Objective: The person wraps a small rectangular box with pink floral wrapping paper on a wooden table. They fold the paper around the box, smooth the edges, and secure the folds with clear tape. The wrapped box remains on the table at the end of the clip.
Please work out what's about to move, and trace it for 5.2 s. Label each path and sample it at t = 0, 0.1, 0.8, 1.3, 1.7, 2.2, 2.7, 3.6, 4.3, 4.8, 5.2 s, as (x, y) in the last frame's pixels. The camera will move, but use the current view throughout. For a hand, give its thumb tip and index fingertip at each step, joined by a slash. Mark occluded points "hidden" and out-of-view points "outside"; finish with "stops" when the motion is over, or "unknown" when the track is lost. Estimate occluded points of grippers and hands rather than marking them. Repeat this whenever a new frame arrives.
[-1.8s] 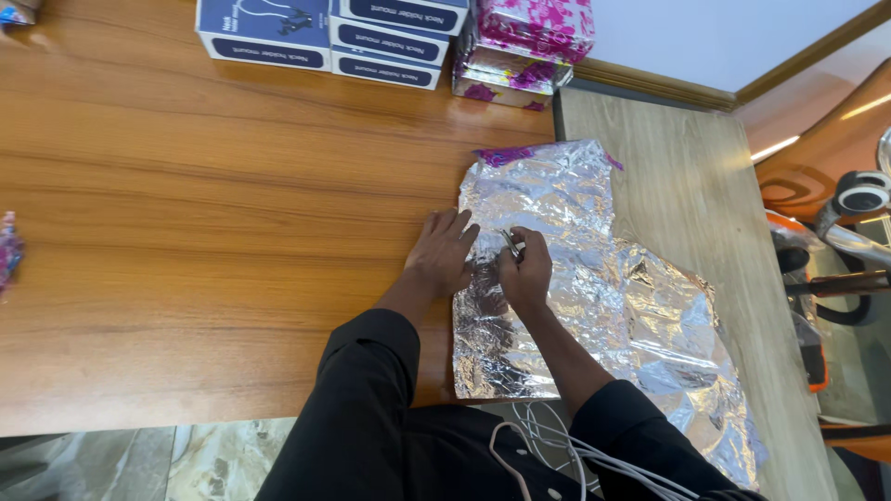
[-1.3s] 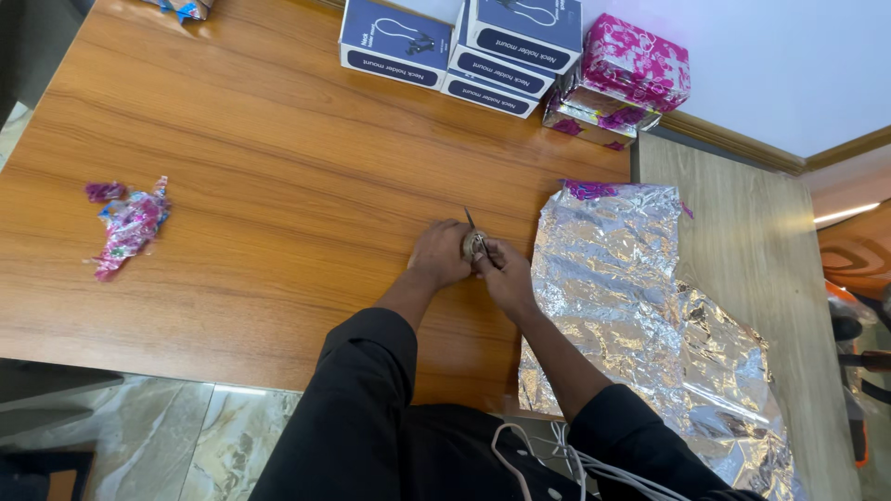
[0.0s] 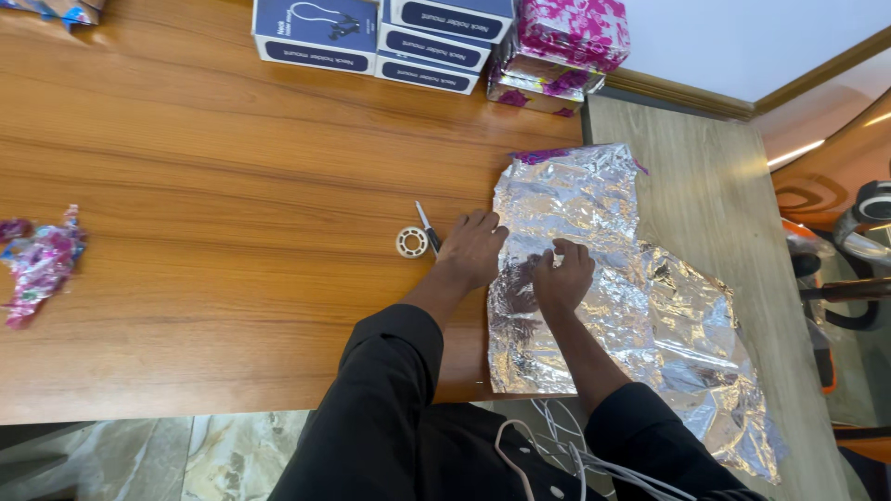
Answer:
large silver foil wrapping sheet: (568, 267) (564, 267) (575, 255) (581, 253) (597, 248) (572, 248) (606, 236) (588, 236) (593, 233) (616, 237) (638, 239)
smaller silver foil sheet with purple edge: (703, 355) (703, 355) (721, 335) (722, 330) (762, 263) (652, 253) (629, 243) (598, 232) (600, 228) (637, 230) (663, 230)
left hand: (491, 252)/(501, 236) (531, 265)/(544, 245) (609, 287)/(616, 256) (607, 282)/(614, 251) (626, 289)/(627, 251) (620, 297)/(619, 254) (650, 225)/(627, 207) (583, 212)/(564, 168) (589, 236)/(576, 196) (618, 269)/(607, 227) (612, 282)/(611, 235)
right hand: (551, 254)/(556, 244) (583, 259)/(588, 248) (672, 287)/(691, 267) (700, 282)/(699, 279) (747, 221)/(749, 217) (631, 229)/(628, 220) (654, 221)/(644, 213) (643, 249)/(677, 245) (663, 251)/(665, 249) (656, 241)/(670, 229) (626, 257)/(639, 232)

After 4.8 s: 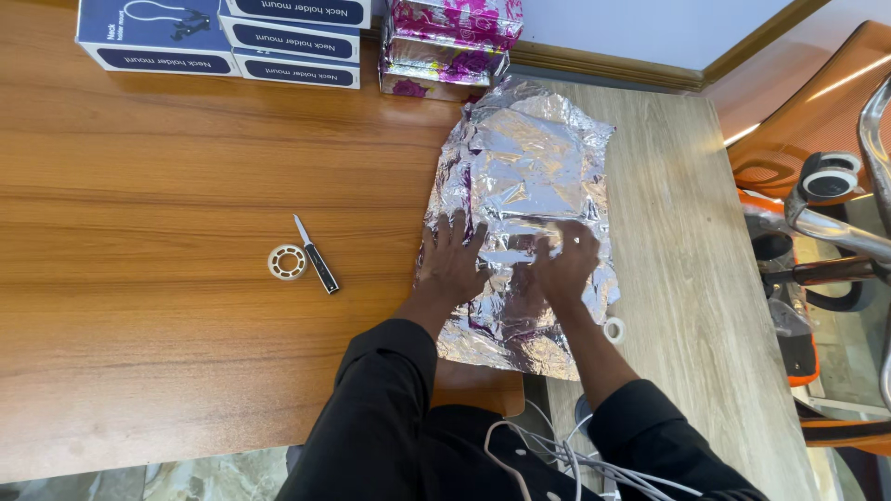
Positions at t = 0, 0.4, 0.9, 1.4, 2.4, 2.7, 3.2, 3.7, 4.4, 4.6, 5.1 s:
large silver foil wrapping sheet: (504, 234) (530, 234) (529, 219) (544, 227) (554, 224) (548, 235) stops
smaller silver foil sheet with purple edge: (536, 223) (563, 223) (559, 222) (569, 231) (571, 231) (562, 243) stops
small black-handled knife: (316, 256) (316, 256) (316, 256) (316, 256) (316, 256) (316, 256) (316, 234) (301, 234) (276, 250) (270, 264) (270, 286)
clear tape roll with white spoked core: (287, 262) (287, 262) (287, 262) (287, 262) (287, 262) (287, 262) hidden hidden hidden hidden (216, 309)
left hand: (490, 272)/(480, 224) (481, 287)/(481, 234) (480, 289)/(481, 240) (482, 302)/(488, 249) (449, 294)/(448, 232) (391, 282)/(386, 223) (272, 277)/(278, 248) (234, 269)/(245, 239) (208, 301)/(198, 269) (181, 320)/(172, 278) (146, 347)/(154, 295)
right hand: (539, 238)/(555, 223) (505, 257)/(525, 227) (494, 260)/(512, 235) (506, 260)/(518, 246) (466, 265)/(482, 236) (443, 250)/(462, 225) (300, 263)/(308, 240) (281, 262)/(294, 238) (232, 283)/(221, 243) (231, 289)/(219, 268) (218, 307)/(217, 292)

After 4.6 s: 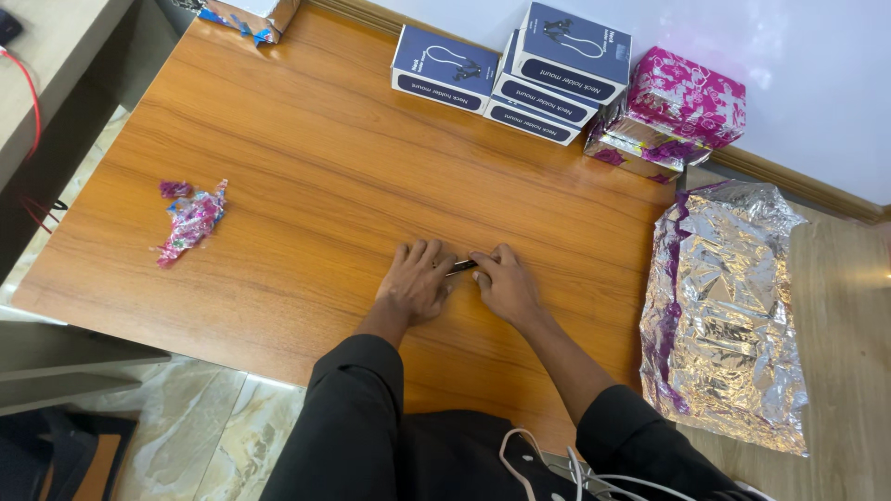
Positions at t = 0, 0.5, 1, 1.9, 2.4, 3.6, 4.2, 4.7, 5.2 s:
small black-handled knife: (469, 263) (474, 281) (486, 306) (499, 346) stops
clear tape roll with white spoked core: hidden (438, 288) (471, 325) (454, 332) stops
pink floral wrapped box: (686, 97) (686, 97) (686, 97) (686, 97) (686, 97) (686, 97) (685, 97) (677, 121) (586, 178)
left hand: (449, 288)/(452, 253) (417, 301)/(431, 263) (442, 339)/(460, 307) (457, 363)/(458, 325) (485, 307)/(481, 279) (630, 154)/(623, 107) (646, 141)/(628, 90) (649, 136)/(642, 104) (560, 163)/(529, 165)
right hand: (479, 275)/(473, 255) (472, 286)/(473, 274) (476, 309)/(469, 298) (495, 359)/(503, 348) (504, 311)/(513, 312) (661, 174)/(673, 166) (689, 151)/(728, 132) (730, 146)/(723, 159) (632, 206)/(630, 214)

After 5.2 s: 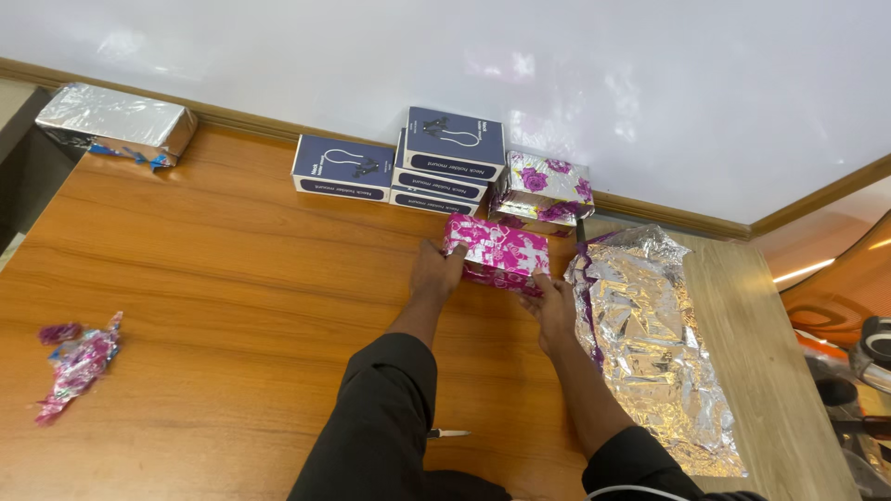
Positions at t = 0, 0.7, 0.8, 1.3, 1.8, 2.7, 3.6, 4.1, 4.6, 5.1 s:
pink floral wrapped box: (497, 252) (434, 289) (432, 288) stops
left hand: (465, 245)/(439, 250) (401, 303)/(384, 279) (406, 309)/(410, 277) (418, 324)/(428, 307) (424, 323)/(428, 315) stops
right hand: (539, 273)/(542, 279) (467, 314)/(480, 303) (450, 318)/(457, 301) (442, 315)/(437, 307) (438, 328)/(444, 315) (448, 324)/(444, 312) (440, 319)/(448, 317) (439, 318)/(448, 316) (457, 315)/(451, 309) (436, 320)/(431, 316)

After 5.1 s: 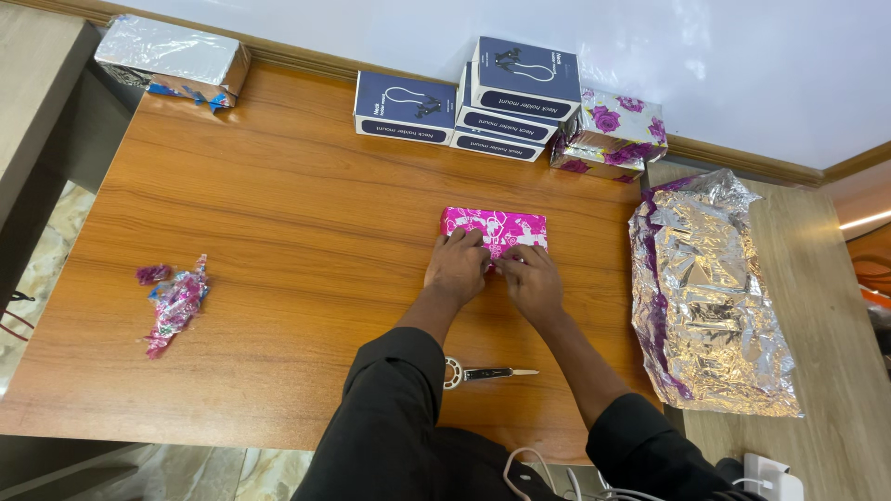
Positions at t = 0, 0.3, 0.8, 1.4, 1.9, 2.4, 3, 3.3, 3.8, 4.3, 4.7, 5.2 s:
small pink piece of tape: hidden hidden hidden hidden hidden hidden (491, 284) (491, 284) (501, 270) (500, 289) (491, 277) (455, 301)
left hand: (482, 268)/(483, 263) (483, 266)/(483, 262) (484, 269)/(497, 248) (487, 279)/(497, 252) (481, 279)/(494, 252) (482, 282)/(494, 252) (482, 284)/(497, 251) (485, 282)/(496, 251) (486, 266)/(499, 230) (474, 258)/(484, 227) (479, 285)/(478, 253) (450, 303)/(458, 285)
right hand: (502, 265)/(497, 261) (503, 265)/(501, 263) (503, 281)/(502, 278) (490, 277)/(491, 275) (495, 276)/(491, 277) (495, 280)/(499, 275) (492, 288)/(502, 282) (493, 289)/(502, 282) (505, 282)/(514, 272) (504, 297)/(514, 288) (497, 292)/(500, 273) (464, 301)/(463, 282)

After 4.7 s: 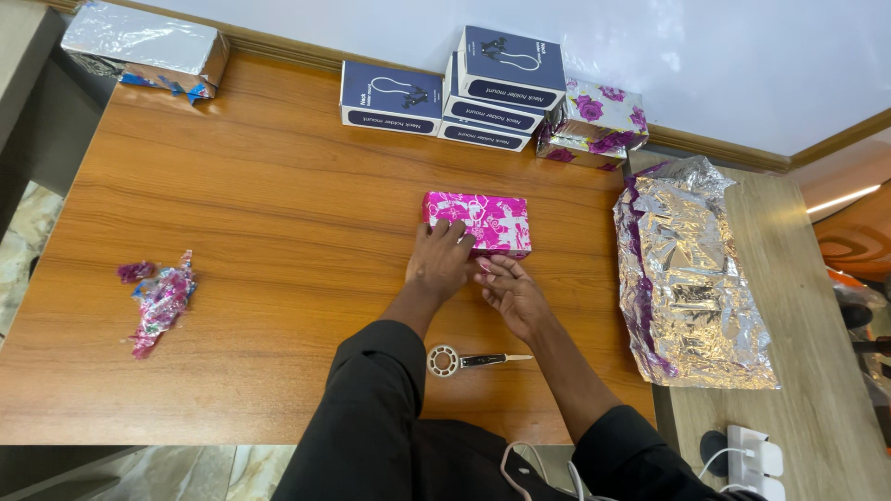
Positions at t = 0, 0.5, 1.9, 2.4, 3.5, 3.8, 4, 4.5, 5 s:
small pink piece of tape: (483, 263) (449, 288) (322, 303) (204, 313) (117, 312) (124, 315) hidden hidden hidden
crumpled pink and blue wrapper scrap: (163, 302) (163, 302) (163, 302) (163, 302) (134, 302) (138, 301) (130, 298) (122, 305) (136, 318)
left hand: (471, 271)/(469, 240) (445, 289)/(452, 271) (305, 318)/(308, 315) (204, 326)/(203, 329) (122, 318)/(105, 330) (117, 326)/(107, 332) (122, 336)/(127, 324) (124, 343)/(135, 324) (289, 319)/(288, 316)
right hand: (489, 278)/(492, 259) (458, 287)/(456, 268) (325, 304)/(321, 302) (198, 310)/(193, 311) (120, 318)/(130, 306) (130, 317)/(150, 300) (137, 307)/(148, 299) (169, 310)/(168, 296) (299, 300)/(297, 289)

